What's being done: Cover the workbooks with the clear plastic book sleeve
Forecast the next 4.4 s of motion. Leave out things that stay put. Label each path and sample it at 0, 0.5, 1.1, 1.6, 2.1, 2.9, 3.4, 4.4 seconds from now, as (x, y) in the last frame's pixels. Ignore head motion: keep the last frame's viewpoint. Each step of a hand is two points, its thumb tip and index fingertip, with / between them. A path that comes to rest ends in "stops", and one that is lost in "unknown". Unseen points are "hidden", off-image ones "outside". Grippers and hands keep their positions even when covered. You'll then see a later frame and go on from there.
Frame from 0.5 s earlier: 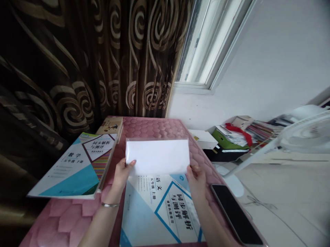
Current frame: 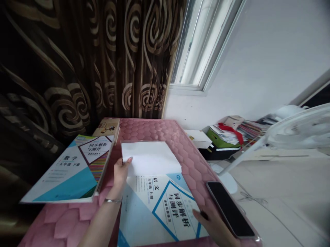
Chinese workbook with clear plastic sleeve: (156, 193) (177, 177) (160, 175) (160, 175) stops
left hand: (132, 158)/(129, 160) (142, 192)/(139, 194) (121, 192)/(116, 186) (120, 193)/(115, 187) (120, 194)/(115, 187) (128, 202)/(122, 195) (145, 200)/(136, 191) (148, 201)/(142, 195)

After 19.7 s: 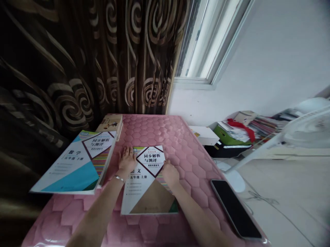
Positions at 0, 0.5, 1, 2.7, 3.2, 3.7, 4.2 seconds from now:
Chinese workbook with clear plastic sleeve: (149, 180) (149, 180) (148, 180) (151, 180) (164, 159) (152, 160) (154, 168)
left hand: (134, 154)/(131, 147) (134, 174)/(133, 163) (135, 173)/(134, 162) (129, 166)/(131, 170) (145, 158)/(144, 159) (132, 148)/(132, 151) (140, 158)/(141, 152)
right hand: (164, 163)/(164, 166) (165, 164)/(163, 156) (167, 192)/(171, 179) (166, 171)/(164, 173) (174, 153)/(170, 150) (168, 169)/(158, 165) (161, 190)/(154, 180)

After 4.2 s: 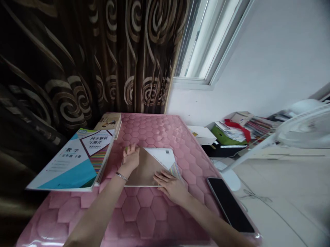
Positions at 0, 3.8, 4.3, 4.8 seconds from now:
Chinese workbook with clear plastic sleeve: (152, 166) (151, 168) (150, 169) (152, 194)
left hand: (138, 156)/(139, 150) (125, 168)/(124, 163) (120, 167)/(118, 161) (116, 194)/(119, 186)
right hand: (159, 187)/(152, 178) (177, 168)/(178, 168) (175, 173)/(171, 167) (186, 202)/(180, 192)

